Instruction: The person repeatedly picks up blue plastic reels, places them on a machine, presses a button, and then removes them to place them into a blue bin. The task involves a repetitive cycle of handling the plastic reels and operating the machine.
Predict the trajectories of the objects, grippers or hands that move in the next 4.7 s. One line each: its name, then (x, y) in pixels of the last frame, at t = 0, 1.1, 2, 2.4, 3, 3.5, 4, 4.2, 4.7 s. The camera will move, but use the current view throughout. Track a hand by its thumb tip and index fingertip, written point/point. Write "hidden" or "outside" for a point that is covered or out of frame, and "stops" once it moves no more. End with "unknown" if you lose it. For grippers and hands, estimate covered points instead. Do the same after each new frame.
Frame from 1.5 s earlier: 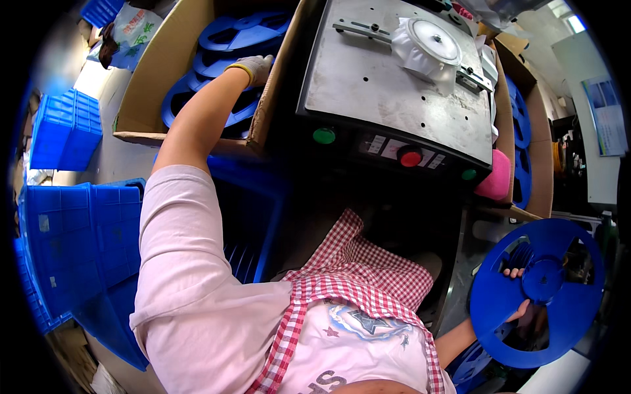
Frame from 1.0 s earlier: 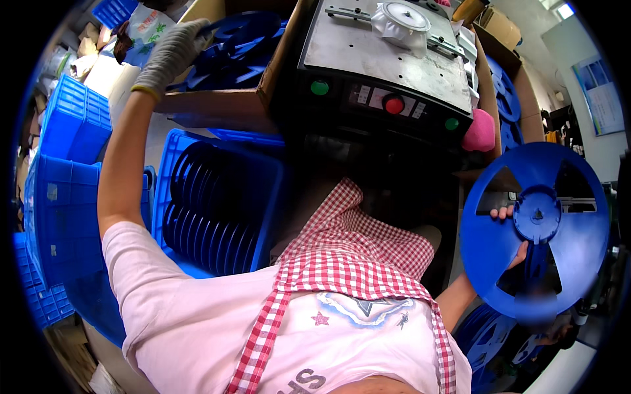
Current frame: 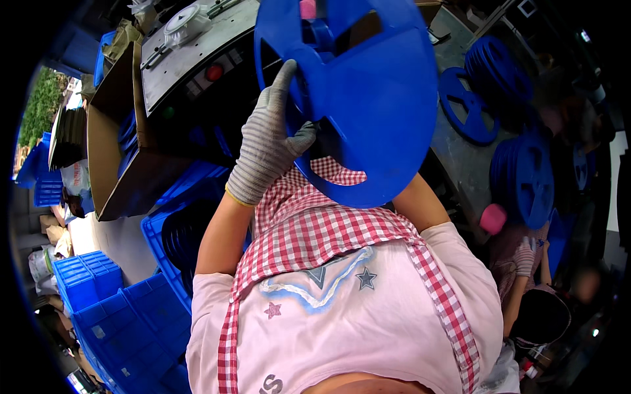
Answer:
blue plastic reel half: (350, 84) (251, 99) (220, 76) (209, 6) (202, 6) (191, 5) stops
blue plastic reel half: (281, 69) (206, 143) (188, 130) (215, 36) (215, 23) (201, 17) stops
blue plastic reel half: hidden hidden hidden hidden hidden hidden (408, 4) (408, 4) outside
left hand: (313, 122)/(292, 68) (268, 123)/(240, 96) (250, 104)/(228, 70) (135, 79)/(142, 60) (147, 65)/(150, 46) (157, 111)/(134, 100) (169, 136)/(141, 127) (161, 170)/(142, 159) (242, 142)/(241, 112)
right hand: (325, 89)/(314, 66) (272, 107)/(272, 64) (250, 87)/(251, 28) (225, 9)/outside (201, 2)/outside outside (315, 13)/outside (388, 0)/outside outside

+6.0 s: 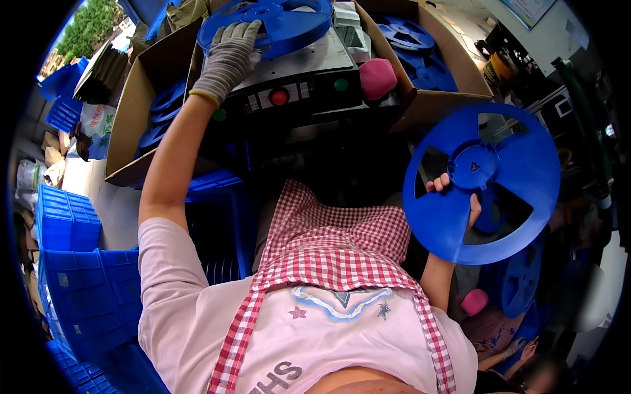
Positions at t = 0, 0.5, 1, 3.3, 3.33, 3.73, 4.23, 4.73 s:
blue plastic reel half: (266, 18) (135, 121) (192, 206) hidden hidden hidden hidden hidden
blue plastic reel half: (269, 32) (141, 131) (200, 208) hidden hidden hidden hidden hidden
blue plastic reel half: (475, 169) (447, 174) (435, 178) (435, 162) (447, 162) (496, 188) (517, 199) (443, 177)
blue plastic reel half: hidden hidden hidden (366, 196) (378, 198) (395, 206) (348, 156) (397, 153)
left hand: (263, 45)/(263, 21) (117, 113)/(120, 94) (159, 207)/(154, 194) (348, 142)/(351, 127) (347, 126)/(352, 113) (354, 189)/(372, 209) (347, 196)/(358, 179) (398, 172)/(394, 135)
right hand: (476, 194)/(452, 173) (460, 200)/(432, 181) (458, 203)/(429, 170) (443, 188)/(414, 177) (456, 187)/(422, 181) (503, 221)/(470, 188) (517, 221)/(500, 188) (422, 182)/(432, 153)

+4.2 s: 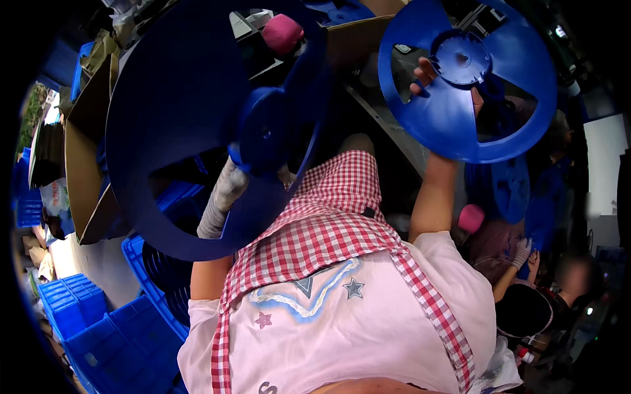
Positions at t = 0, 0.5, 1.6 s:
blue plastic reel half: (463, 64) (352, 80) (337, 84)
blue plastic reel half: (242, 123) (285, 87) (290, 101)
left hand: (263, 165)/(269, 139) (295, 105)/(273, 70) (297, 111)/(271, 70)
right hand: (477, 89)/(436, 60) (331, 100)/(330, 64) (311, 102)/(308, 66)

